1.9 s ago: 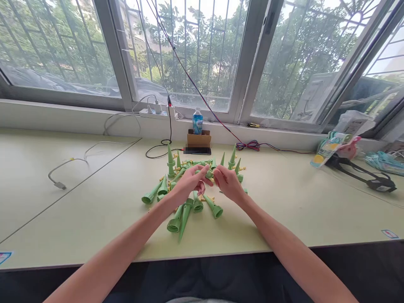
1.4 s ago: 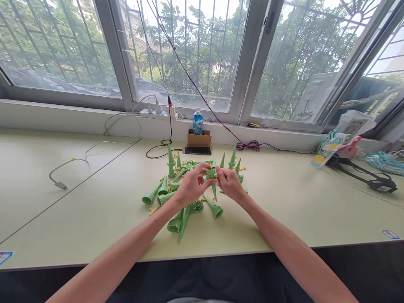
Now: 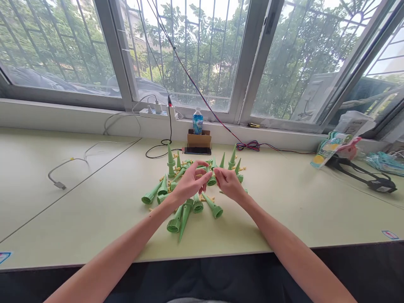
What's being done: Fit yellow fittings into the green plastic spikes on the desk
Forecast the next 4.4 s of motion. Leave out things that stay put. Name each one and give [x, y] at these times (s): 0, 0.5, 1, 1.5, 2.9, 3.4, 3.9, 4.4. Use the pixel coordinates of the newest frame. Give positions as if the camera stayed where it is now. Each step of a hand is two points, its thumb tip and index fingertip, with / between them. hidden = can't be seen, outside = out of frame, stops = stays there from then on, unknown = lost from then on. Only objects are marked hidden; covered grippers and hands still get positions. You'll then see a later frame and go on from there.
left hand: [214, 172]/[210, 168] [214, 181]/[214, 165] [215, 174]/[213, 175] [215, 173]/[210, 178] [216, 173]/[217, 178] [217, 176]/[217, 177] [220, 180]/[209, 184] [220, 180]/[210, 191]

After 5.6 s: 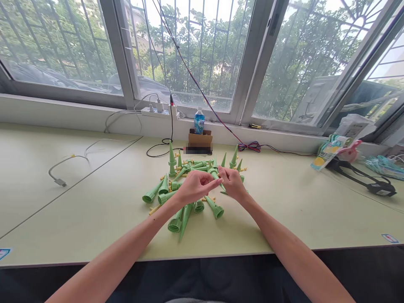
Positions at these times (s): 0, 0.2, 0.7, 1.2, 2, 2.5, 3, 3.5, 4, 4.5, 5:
left hand: [222, 183]/[212, 193] [222, 184]/[212, 192] [222, 186]/[210, 192] [218, 187]/[211, 189] [212, 184]/[209, 187] [210, 183]/[206, 186] [213, 179]/[205, 180] [218, 182]/[210, 182] [217, 184]/[210, 183] [219, 185]/[211, 184] [219, 183]/[211, 187]

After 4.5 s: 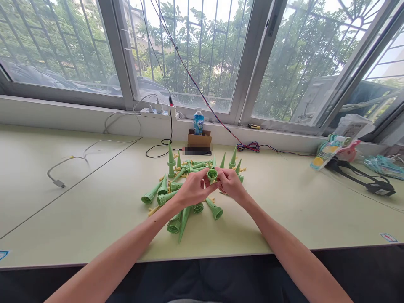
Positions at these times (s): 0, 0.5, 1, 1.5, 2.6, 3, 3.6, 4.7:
left hand: [218, 186]/[210, 185] [218, 184]/[210, 187] [219, 182]/[210, 188] [220, 183]/[212, 192] [214, 168]/[213, 184] [213, 167]/[206, 188] [215, 168]/[211, 184] [215, 171]/[213, 179]

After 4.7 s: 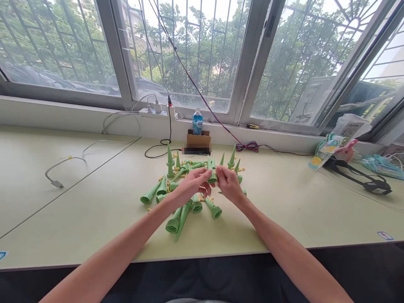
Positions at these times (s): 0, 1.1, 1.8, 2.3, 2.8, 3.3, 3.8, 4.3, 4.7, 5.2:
green plastic spike: [211, 173] [210, 173] [209, 172] [209, 173] [210, 174] [208, 172] [206, 176] stops
left hand: [214, 171]/[212, 179] [216, 178]/[213, 184] [213, 173]/[216, 185] [214, 175]/[214, 185] [214, 172]/[216, 174] [210, 173]/[208, 175] [205, 181]/[201, 185] [207, 177]/[204, 177] [207, 171]/[201, 181] [201, 171]/[201, 172]
right hand: [216, 169]/[220, 180] [213, 173]/[222, 184] [206, 181]/[219, 187] [205, 181]/[218, 187] [221, 167]/[222, 182] [221, 166]/[222, 182] [219, 166]/[222, 182] [216, 167]/[221, 182] [213, 170]/[218, 183] [218, 169]/[217, 172]

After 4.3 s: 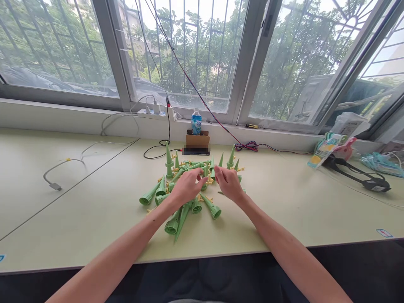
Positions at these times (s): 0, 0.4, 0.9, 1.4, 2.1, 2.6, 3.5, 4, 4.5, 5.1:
small yellow fitting: hidden hidden hidden hidden hidden hidden hidden hidden [211, 182] [214, 171]
left hand: [207, 177]/[204, 177] [206, 171]/[200, 181] [201, 171]/[200, 173] [193, 171]/[197, 169] [195, 180]/[198, 176] [196, 179]/[199, 175] [197, 176]/[199, 176] [197, 175]/[199, 176] [197, 175]/[200, 175] [197, 169]/[199, 176]
right hand: [216, 167]/[220, 182] [212, 170]/[218, 183] [217, 169]/[216, 172] [218, 172]/[215, 172] [224, 181]/[215, 169] [221, 181]/[208, 171] [216, 181]/[207, 172] [215, 183]/[207, 174] [214, 184]/[206, 174] [216, 172]/[212, 167]

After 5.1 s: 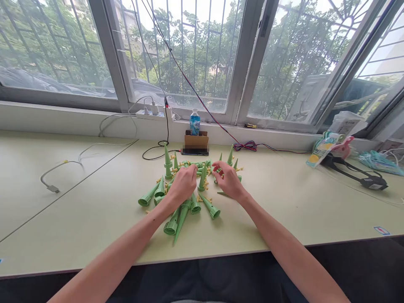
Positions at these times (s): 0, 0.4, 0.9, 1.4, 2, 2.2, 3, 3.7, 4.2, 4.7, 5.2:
small yellow fitting: [213, 171] [214, 170] [212, 172] [210, 173] [208, 174] [209, 174] [207, 174] [207, 175] stops
left hand: [196, 170]/[198, 176] [204, 168]/[200, 176] [205, 178]/[201, 181] [204, 180]/[200, 185] [205, 178]/[199, 183] [204, 174]/[198, 180] [204, 170]/[198, 175] [205, 170]/[198, 175] stops
right hand: [215, 172]/[211, 167] [214, 172]/[211, 168] [212, 173]/[210, 169] [211, 173]/[209, 173] [210, 175]/[207, 175] [210, 172]/[208, 173] [209, 174]/[207, 176] [207, 177]/[205, 177] [207, 178]/[206, 179] [208, 179]/[207, 182] [208, 176]/[209, 184]

